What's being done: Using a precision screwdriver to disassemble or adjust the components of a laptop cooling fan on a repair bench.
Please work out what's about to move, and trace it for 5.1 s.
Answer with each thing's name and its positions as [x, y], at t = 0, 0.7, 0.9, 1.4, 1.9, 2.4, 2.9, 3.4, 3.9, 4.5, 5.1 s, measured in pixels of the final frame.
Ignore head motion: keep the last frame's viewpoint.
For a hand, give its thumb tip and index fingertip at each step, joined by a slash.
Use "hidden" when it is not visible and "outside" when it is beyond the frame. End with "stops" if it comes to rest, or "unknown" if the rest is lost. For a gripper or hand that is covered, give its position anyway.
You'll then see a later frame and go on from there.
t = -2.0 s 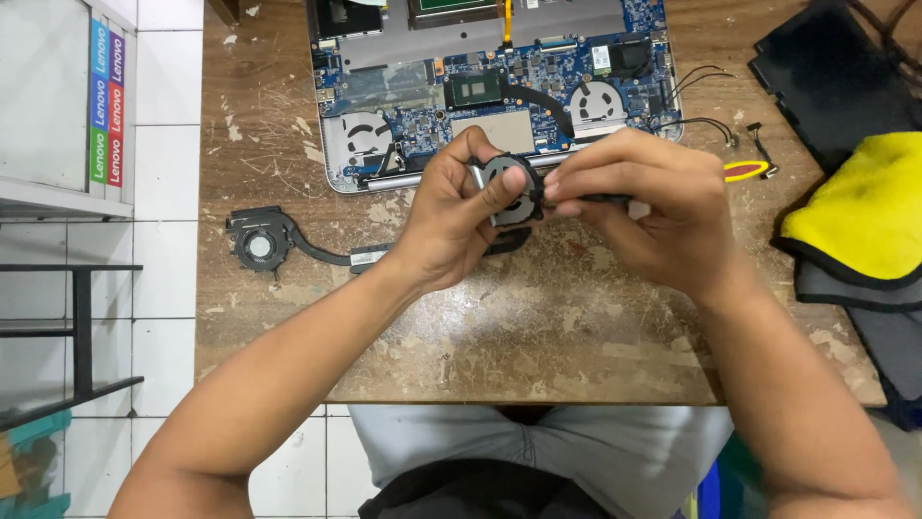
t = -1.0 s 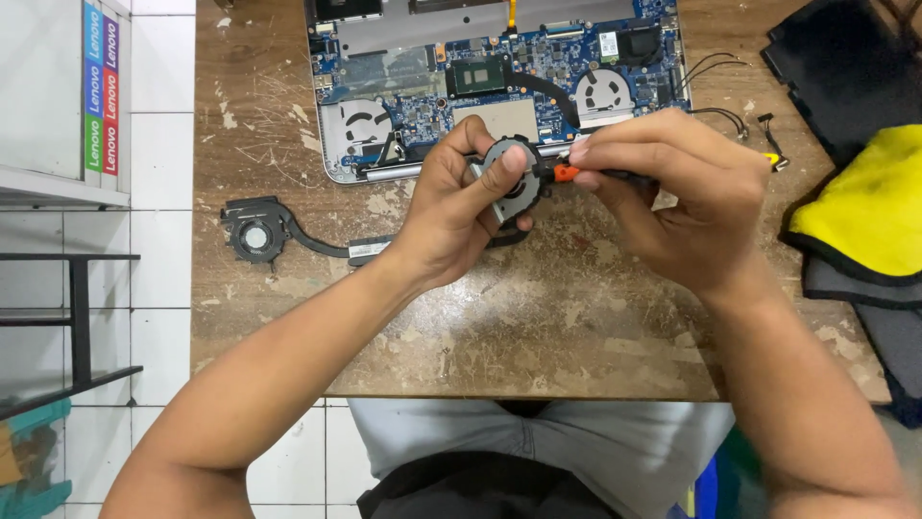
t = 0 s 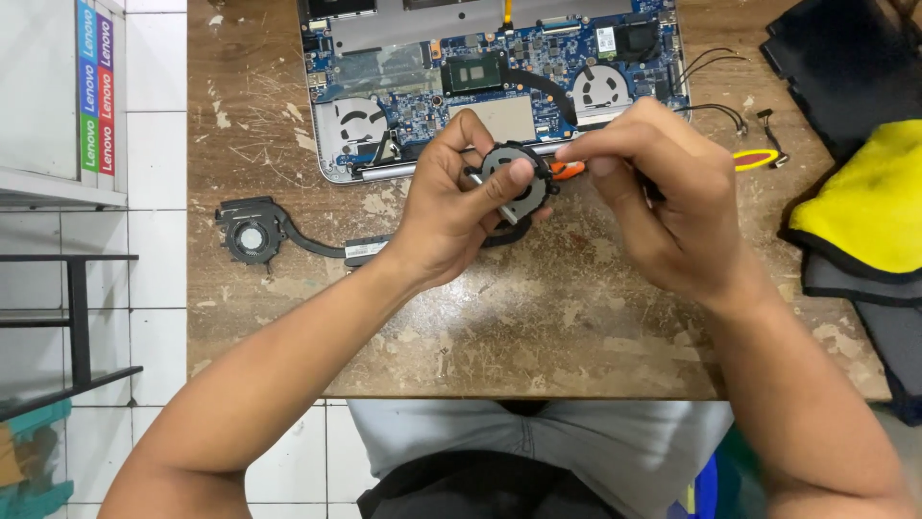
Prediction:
small black and silver laptop cooling fan: [516, 180] [518, 191] [517, 192] [516, 205] [521, 209] [521, 211] [521, 214] [519, 219] [519, 220] [519, 219] [528, 227]
black precision screwdriver: [631, 173] [626, 176] [617, 170] [609, 181] [619, 181] [642, 171] [598, 190] [589, 192] [584, 194] [585, 192] [595, 206]
left hand: [524, 164]/[492, 165] [537, 194]/[516, 157] [538, 197]/[516, 163] [541, 217]/[512, 177] [543, 219]/[518, 178] [540, 224]/[516, 177] [543, 226]/[524, 188] [542, 194]/[533, 190] [556, 189]/[530, 178] [558, 196]/[534, 187] [567, 217]/[545, 199]
right hand: [597, 152]/[568, 155] [552, 183]/[562, 177] [549, 195]/[561, 185] [548, 216]/[582, 202] [553, 218]/[591, 205] [592, 197]/[615, 188] [547, 223]/[529, 164] [536, 230]/[526, 186] [535, 236]/[525, 197] [534, 233]/[525, 195] [558, 238]/[533, 199]

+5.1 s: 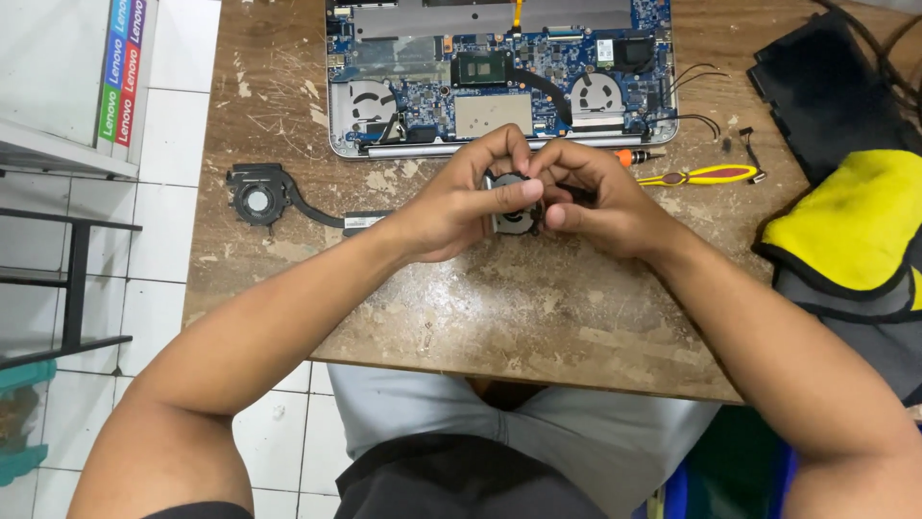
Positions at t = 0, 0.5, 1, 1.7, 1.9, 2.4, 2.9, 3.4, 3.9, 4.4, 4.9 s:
small black and silver laptop cooling fan: [516, 205] [515, 203] [521, 204] [517, 179] [521, 175] [527, 177] [524, 181] stops
black precision screwdriver: [579, 193] [579, 193] [586, 194] [611, 145] [599, 147] [625, 166] [614, 180] [602, 170] stops
left hand: [549, 191]/[532, 176] [544, 181]/[531, 170] [544, 179]/[533, 171] [545, 177]/[533, 134] [539, 181]/[527, 156] [550, 195]/[539, 173] [546, 184]/[544, 155] [550, 190]/[548, 166] [550, 191]/[547, 172] [552, 196]/[545, 177] [546, 193]/[532, 171]
right hand: [543, 219]/[524, 184] [547, 212]/[520, 184] [543, 219]/[536, 187] [586, 151]/[606, 114] [584, 140]/[595, 120] [595, 163]/[615, 151] [587, 177]/[590, 167] [576, 170]/[572, 167] [588, 175]/[582, 170] [584, 177]/[576, 174] [576, 170]/[573, 166]

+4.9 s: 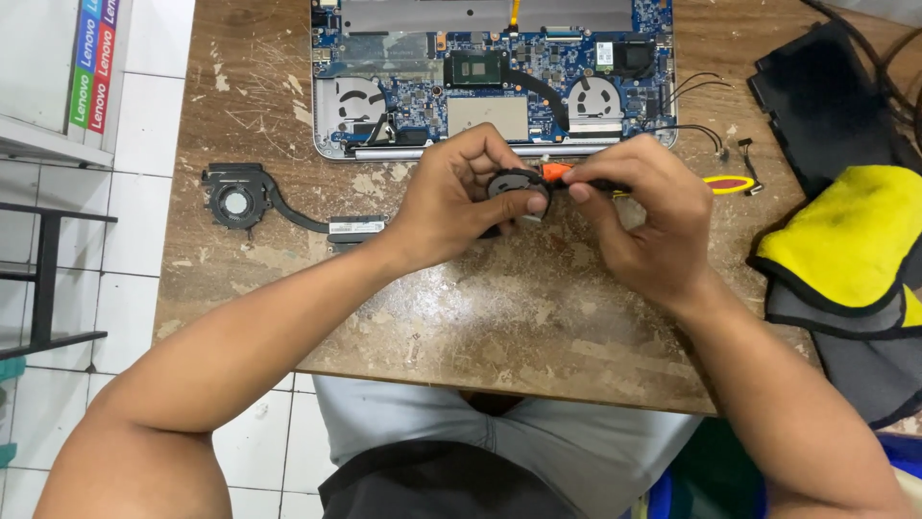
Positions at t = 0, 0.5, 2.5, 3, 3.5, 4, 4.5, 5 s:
small black and silver laptop cooling fan: [517, 195] [517, 192] [498, 180] [501, 193] [493, 175] [500, 176] [525, 201] [523, 204]
black precision screwdriver: [599, 185] [614, 179] [539, 201] [539, 201] [539, 201] [560, 202] [566, 203] [624, 175]
left hand: [541, 205]/[526, 180] [540, 199]/[519, 172] [534, 195]/[516, 184] [531, 209]/[522, 190] [523, 181]/[516, 170] [533, 183]/[515, 171] [547, 211]/[526, 190] [550, 224]/[536, 200]
right hand: [572, 182]/[570, 178] [591, 173]/[585, 169] unknown

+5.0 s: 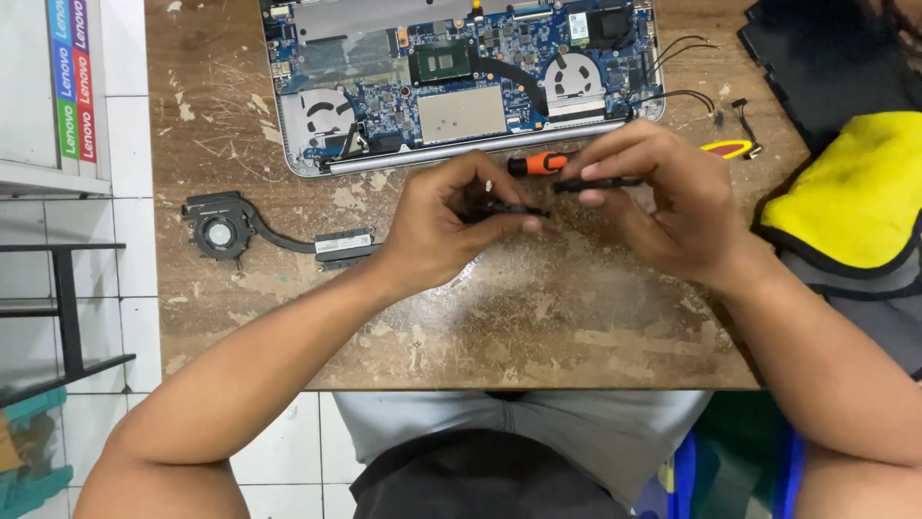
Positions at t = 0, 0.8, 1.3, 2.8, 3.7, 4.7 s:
small black and silver laptop cooling fan: [504, 211] [507, 221] [509, 223] [509, 228] [520, 205] [508, 197]
black precision screwdriver: [598, 183] [577, 198] [596, 210] [576, 239] [586, 206] [588, 203]
left hand: [535, 228]/[517, 205] [543, 248]/[532, 224] [544, 253]/[538, 223] [543, 259]/[538, 227] [531, 230]/[532, 189] [520, 214]/[500, 196]
right hand: [578, 196]/[591, 180] [568, 204]/[582, 191] [583, 214]/[597, 198] [561, 232]/[573, 220] [584, 208]/[607, 193] [589, 206]/[609, 190]

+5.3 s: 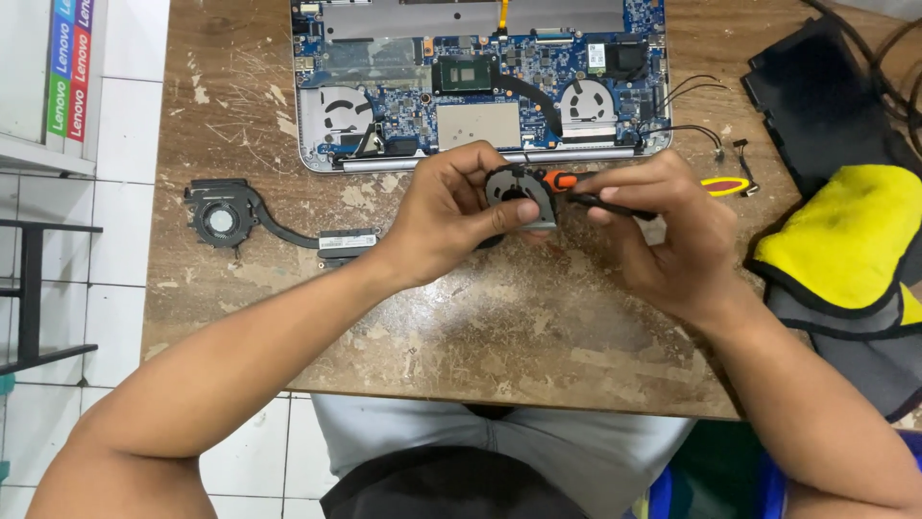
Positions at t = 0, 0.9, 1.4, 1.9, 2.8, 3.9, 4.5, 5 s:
small black and silver laptop cooling fan: [520, 198] [520, 192] [521, 195] [536, 196] [542, 203] stops
black precision screwdriver: [611, 206] [594, 229] [608, 187] [602, 215] [586, 241] [622, 223] [614, 224] [598, 244]
left hand: [530, 213]/[514, 201] [535, 208]/[524, 193] [534, 204]/[512, 197] [544, 229]/[527, 192] [546, 260]/[555, 169] stops
right hand: [591, 212]/[613, 204] [572, 227]/[592, 218] [591, 195]/[608, 185] [576, 211]/[575, 198] [558, 242]/[554, 233] [592, 224]/[597, 218] [581, 217]/[586, 209] [561, 250]/[563, 242]

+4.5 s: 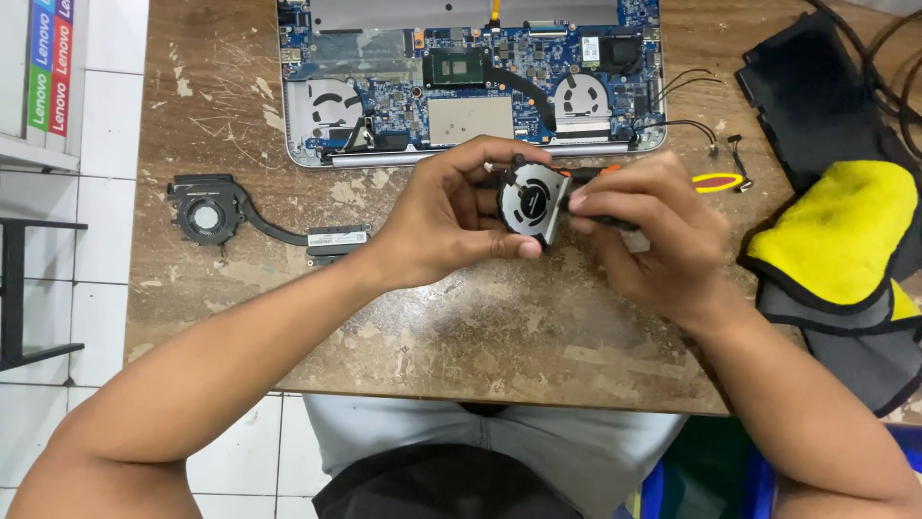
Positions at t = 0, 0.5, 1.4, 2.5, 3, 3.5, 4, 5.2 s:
small black and silver laptop cooling fan: [533, 202] [534, 203] [542, 232] [544, 227] [548, 227] [549, 218] [545, 213] [543, 208]
black precision screwdriver: [608, 221] [592, 241] [601, 252] [609, 237] [613, 222] [618, 228] [613, 226] [595, 217]
left hand: [539, 255]/[546, 164] [537, 261]/[543, 168] [547, 288]/[560, 203] [547, 275]/[555, 187] [542, 255]/[557, 199] [533, 236]/[556, 228] [524, 227]/[555, 221] [523, 228]/[543, 211]
right hand: [575, 213]/[580, 205] [554, 247]/[556, 238] [559, 248]/[563, 237] [580, 221]/[573, 222] [576, 224]/[584, 217] [576, 228]/[584, 222] [576, 222]/[581, 219] [576, 221]/[575, 212]

